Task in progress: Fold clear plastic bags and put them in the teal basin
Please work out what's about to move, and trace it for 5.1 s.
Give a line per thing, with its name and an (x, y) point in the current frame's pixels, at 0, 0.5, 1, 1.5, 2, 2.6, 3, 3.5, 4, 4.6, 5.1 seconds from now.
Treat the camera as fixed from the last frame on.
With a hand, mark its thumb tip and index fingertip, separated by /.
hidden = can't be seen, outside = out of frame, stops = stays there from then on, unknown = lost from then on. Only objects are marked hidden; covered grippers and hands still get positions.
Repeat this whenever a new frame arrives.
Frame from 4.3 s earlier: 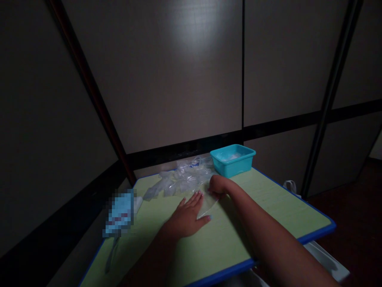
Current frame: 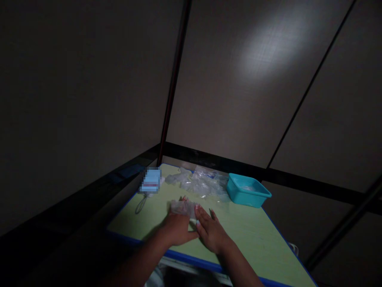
clear plastic bag: (184, 209) (190, 213) (179, 211) (186, 212) (191, 214) (198, 214) (198, 213) (201, 215) (202, 214) (210, 220) (210, 221)
left hand: (199, 235)/(195, 204) (190, 222)/(189, 200) (203, 221)/(195, 206) (187, 221)/(182, 205) (188, 222)/(191, 209) (196, 220)/(196, 208) (196, 220)/(196, 208) (194, 218)/(199, 215) (192, 206)/(190, 211) (217, 242)/(207, 212) (220, 242)/(209, 212)
right hand: (196, 225)/(194, 208) (194, 226)/(194, 207) (194, 218)/(192, 202) (190, 222)/(192, 204) (190, 227)/(195, 206) (211, 234)/(205, 228) (205, 233)/(201, 227) (213, 217)/(207, 221) (219, 202)/(214, 210) (217, 209)/(215, 219) (218, 217)/(216, 212)

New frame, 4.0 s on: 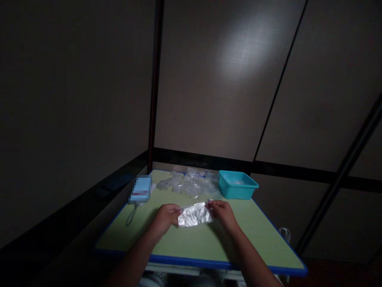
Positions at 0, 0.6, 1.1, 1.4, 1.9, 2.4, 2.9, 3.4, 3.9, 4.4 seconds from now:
clear plastic bag: (195, 214) (203, 219) (203, 220) (203, 221) (202, 221) (203, 218) (200, 217) (194, 216) (195, 215) (189, 217)
left hand: (184, 208)/(183, 213) (211, 239)/(200, 212) (213, 239)/(202, 212) (214, 241)/(203, 214) (209, 236)/(200, 215) (209, 240)/(200, 214) (207, 242)/(197, 213) (204, 238)/(205, 215) (204, 239)/(202, 213) (185, 234)/(180, 213)
right hand: (209, 200)/(207, 209) (208, 207)/(208, 217) (211, 215)/(209, 211) (211, 216)/(209, 211) (210, 212)/(211, 210) (207, 217)/(208, 223) (205, 215)/(206, 222) (194, 224)/(195, 212) (197, 222)/(195, 208) (197, 228)/(198, 207)

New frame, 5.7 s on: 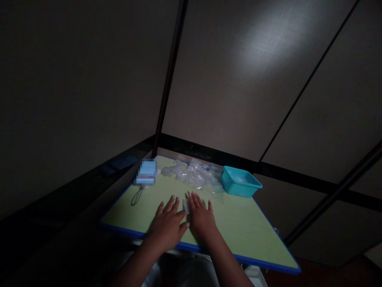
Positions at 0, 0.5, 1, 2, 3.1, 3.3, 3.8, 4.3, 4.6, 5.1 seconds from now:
clear plastic bag: (186, 206) (184, 208) (186, 208) (193, 209) (190, 210) (186, 208) (188, 207) (192, 209) stops
left hand: (187, 223)/(187, 213) (183, 218)/(184, 203) (183, 218)/(187, 206) (190, 213)/(194, 204) (188, 218)/(190, 202) (189, 219)/(190, 201) (189, 219)/(189, 199) (188, 215)/(192, 202) stops
right hand: (191, 219)/(190, 195) (189, 215)/(186, 196) (190, 218)/(187, 196) (192, 234)/(190, 213) (195, 229)/(194, 208) (196, 217)/(190, 204) (193, 215)/(193, 197) (201, 206)/(200, 196) (214, 197)/(209, 196) (199, 199)/(198, 208)

